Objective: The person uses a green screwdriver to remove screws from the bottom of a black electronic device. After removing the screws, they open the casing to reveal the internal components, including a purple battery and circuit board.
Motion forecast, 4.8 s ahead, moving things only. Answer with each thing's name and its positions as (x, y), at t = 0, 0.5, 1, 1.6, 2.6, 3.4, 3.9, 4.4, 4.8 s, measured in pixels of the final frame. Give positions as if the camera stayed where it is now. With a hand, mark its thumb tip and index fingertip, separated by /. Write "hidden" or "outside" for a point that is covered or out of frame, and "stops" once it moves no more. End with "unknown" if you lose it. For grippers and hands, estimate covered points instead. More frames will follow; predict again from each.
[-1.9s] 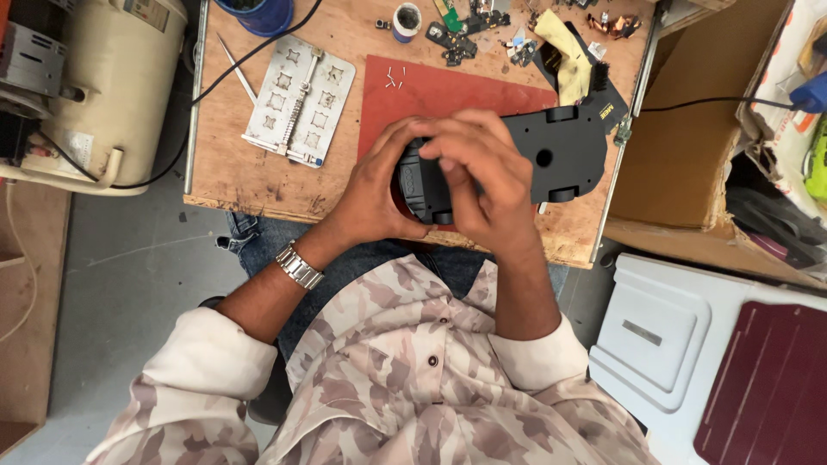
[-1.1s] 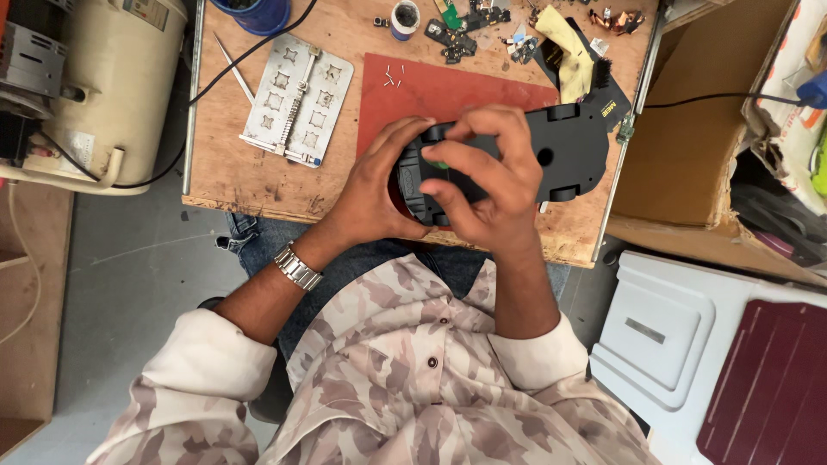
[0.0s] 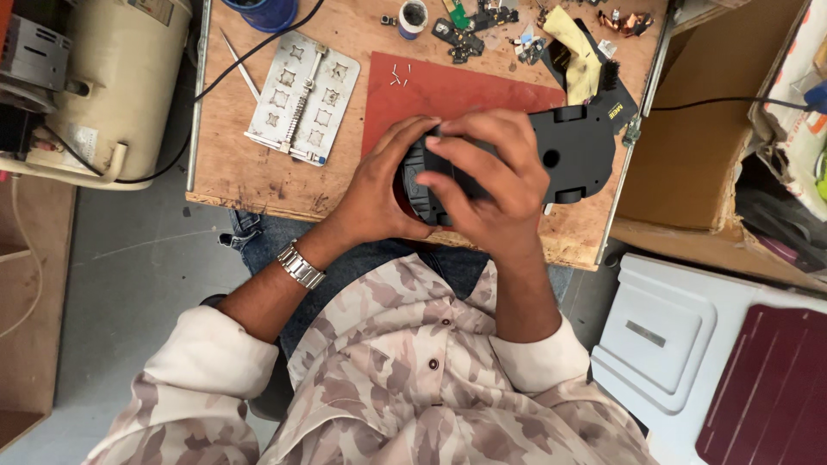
green screwdriver: hidden hidden (440, 150) (598, 153) (613, 150) (595, 193) (584, 218) (615, 209) (612, 208)
black toy car base plate with wheels: (510, 160) (510, 160) (510, 160) (510, 160) (501, 109) (503, 211) (494, 200) (504, 198) (509, 201)
black toy car body shell: (504, 169) (504, 169) (504, 169) (504, 169) (492, 140) (503, 227) (485, 180) (485, 175) (484, 171)
left hand: (433, 227)/(433, 120) (433, 229)/(433, 124) (434, 229)/(433, 123) (437, 227)/(429, 115) (384, 93)/(409, 131) (429, 235)/(407, 126) (401, 225)/(410, 121) (413, 234)/(411, 119) (425, 231)/(419, 115)
right hand: (433, 158)/(440, 139) (435, 156)/(441, 136) (442, 145)/(445, 129) (593, 145)/(641, 124) (575, 126)/(595, 111) (597, 227)/(616, 182) (545, 218)/(599, 161) (580, 191)/(603, 167) (578, 183)/(598, 167)

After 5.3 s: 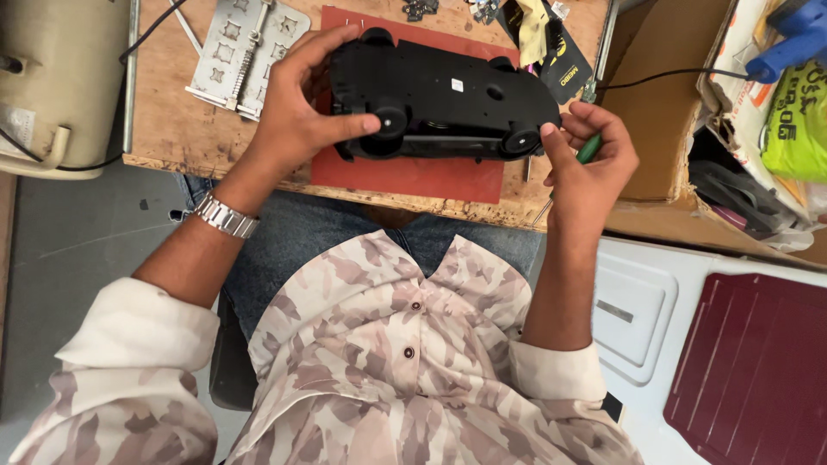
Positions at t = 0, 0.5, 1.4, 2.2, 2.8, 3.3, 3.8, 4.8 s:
green screwdriver: (584, 154) (589, 151) (631, 61) (597, 77) outside outside (597, 12) (521, 69)
black toy car base plate with wheels: (446, 88) (451, 70) (458, 21) outside outside hidden hidden hidden
black toy car body shell: (442, 139) (443, 143) (443, 143) (443, 143) (443, 143) (443, 143) (443, 143) (420, 146)
purple cylindrical battery: hidden (417, 141) (417, 141) (417, 141) (417, 141) (417, 141) (417, 141) (394, 139)
small round speaker: hidden (449, 128) (449, 128) (449, 128) (449, 128) (449, 128) (449, 128) (417, 131)
left hand: (378, 129)/(361, 30) (369, 66)/(366, 29) outside/(341, 20) outside unknown
right hand: (548, 129)/(575, 109) (558, 120)/(571, 106) (616, 7)/(613, 11) outside outside unknown

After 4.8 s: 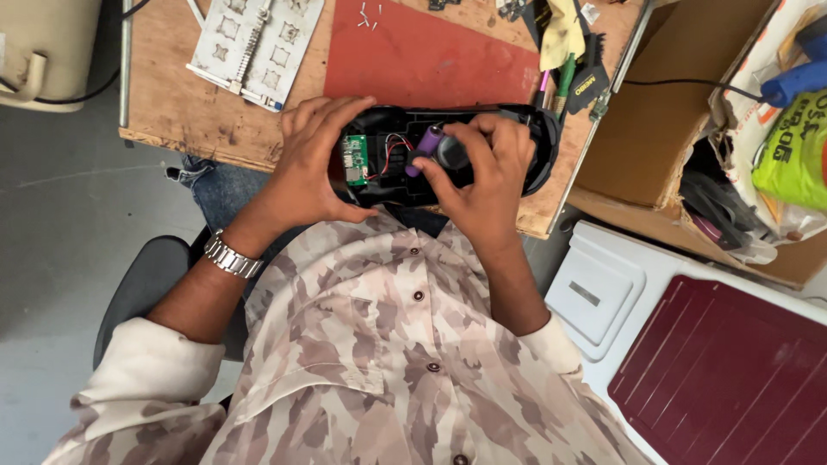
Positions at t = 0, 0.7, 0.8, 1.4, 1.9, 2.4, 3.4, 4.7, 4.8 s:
purple cylindrical battery: (423, 150) (433, 186) (434, 184) (443, 152) (441, 150) (425, 158) (351, 130) stops
small round speaker: (454, 152) (457, 157) (457, 158) (460, 162) (459, 163) (450, 159) (451, 156) (484, 153) (483, 152)
left hand: (371, 217)/(368, 105) (376, 217)/(384, 124) (377, 219)/(383, 121) (384, 222)/(366, 96) (446, 189)/(413, 155) (436, 178)/(428, 153) (358, 142)/(369, 122) stops
right hand: (421, 160)/(450, 133) (435, 199)/(454, 181) (437, 198)/(456, 180) (456, 140)/(461, 127) (453, 120)/(458, 117) (445, 183)/(467, 146) (436, 176)/(462, 152) (513, 130)/(503, 126) (508, 134)/(507, 123)

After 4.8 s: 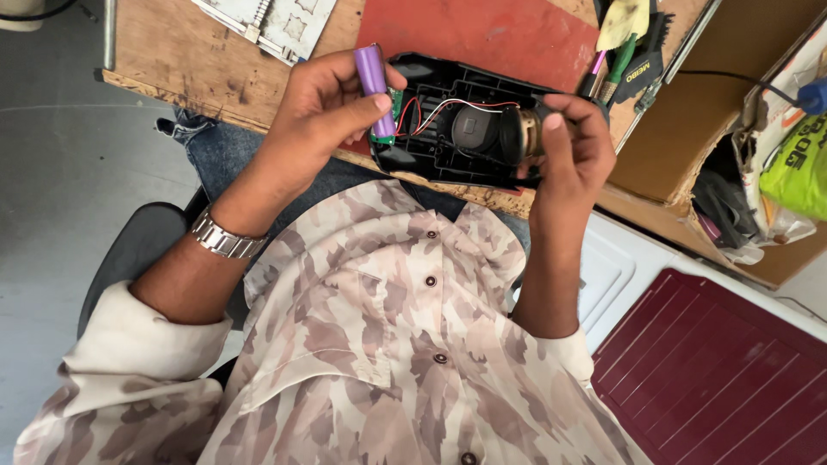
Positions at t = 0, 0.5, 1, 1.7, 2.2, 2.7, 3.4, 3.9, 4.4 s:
purple cylindrical battery: (376, 90) (382, 90) (393, 85) (417, 92) stops
small round speaker: (519, 134) (501, 128) (501, 132) (539, 144) (551, 125) (551, 117) (519, 125) (487, 136) (479, 131)
left hand: (385, 102)/(397, 87) (398, 106)/(389, 61) (415, 114)/(384, 49) (451, 194)/(474, 164) (481, 205)/(462, 182) (476, 202)/(460, 178) (458, 197)/(467, 177) (440, 195)/(464, 172) (438, 196)/(462, 168)
right hand: (552, 118)/(551, 104) (483, 140)/(537, 98) (507, 134)/(566, 86) (577, 106)/(574, 93) (578, 91)/(600, 60) (584, 82)/(625, 16) (523, 136)/(588, 70) (470, 158)/(525, 94) (464, 154)/(495, 109)

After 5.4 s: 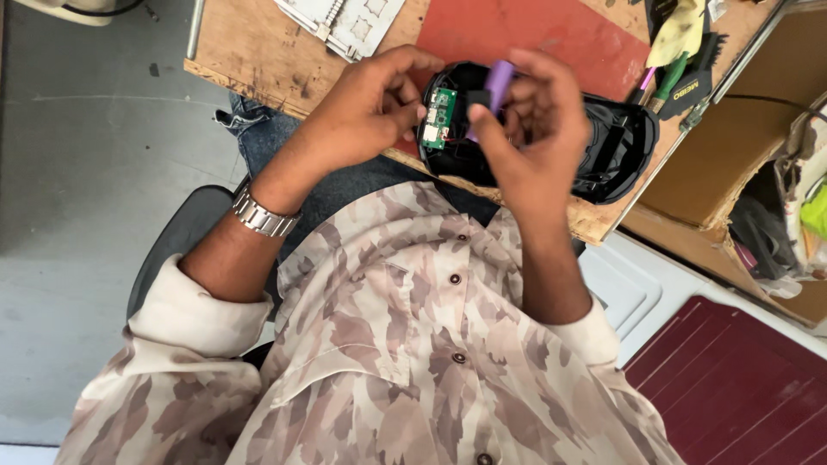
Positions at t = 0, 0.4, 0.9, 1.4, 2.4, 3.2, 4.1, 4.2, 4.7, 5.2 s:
black toy car body shell: (536, 137) (537, 131) (542, 136) (545, 136) (598, 164) (678, 191) (693, 192) stops
purple cylindrical battery: (491, 98) (535, 145) (552, 146) (562, 144) (649, 147) (711, 153) (732, 151) stops
small round speaker: (527, 136) (528, 134) (528, 134) (541, 134) (610, 154) (658, 162) (671, 157) stops
left hand: (419, 110)/(442, 68) (426, 110)/(439, 74) (418, 121)/(437, 77) (432, 127)/(444, 80) (553, 175)/(535, 150) (676, 234)/(736, 111) (691, 245)/(768, 101) (690, 247)/(767, 103) (691, 249)/(772, 101) (694, 248)/(766, 97)
right hand: (475, 105)/(511, 62) (520, 152)/(572, 133) (546, 150)/(583, 116) (494, 186)/(576, 105) (559, 197)/(632, 119) (641, 221)/(673, 123) (668, 234)/(689, 120) (665, 232)/(688, 120) (651, 218)/(684, 118) (653, 222)/(691, 117)

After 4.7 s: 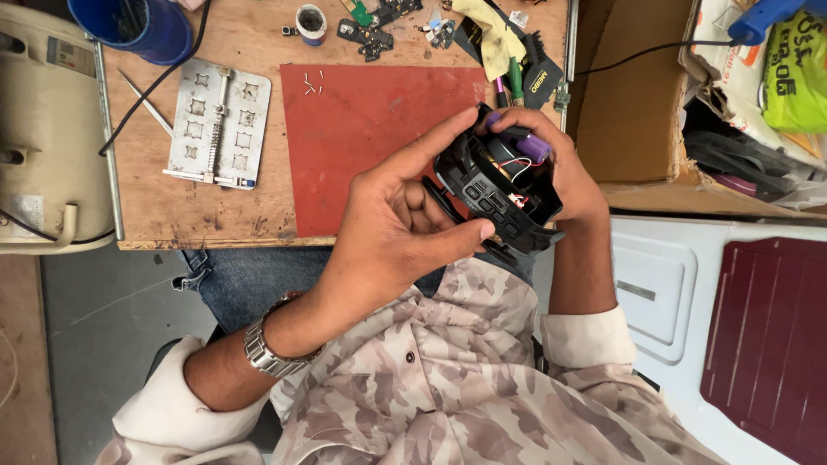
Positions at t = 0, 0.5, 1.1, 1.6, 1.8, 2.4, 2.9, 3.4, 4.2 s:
black toy car body shell: (499, 183) (498, 181) (478, 176) (432, 182) (424, 187) (420, 189) stops
purple cylindrical battery: (525, 141) (523, 139) (514, 136) (466, 161) (447, 171) (440, 183) (436, 184) stops
small round speaker: (507, 158) (506, 157) (491, 155) (446, 174) (429, 182) (422, 184) stops
left hand: (484, 232)/(471, 113) (485, 231)/(467, 112) (477, 225)/(455, 116) (390, 246)/(378, 164) (362, 253)/(354, 180) (347, 254)/(350, 190) (345, 252)/(349, 173) stops
right hand: (509, 212)/(497, 128) (512, 214)/(499, 125) (496, 216)/(490, 125) (446, 222)/(445, 149) (429, 222)/(427, 158) (419, 209)/(424, 152) (415, 209)/(426, 149) (423, 260)/(439, 135) (420, 257)/(433, 142)

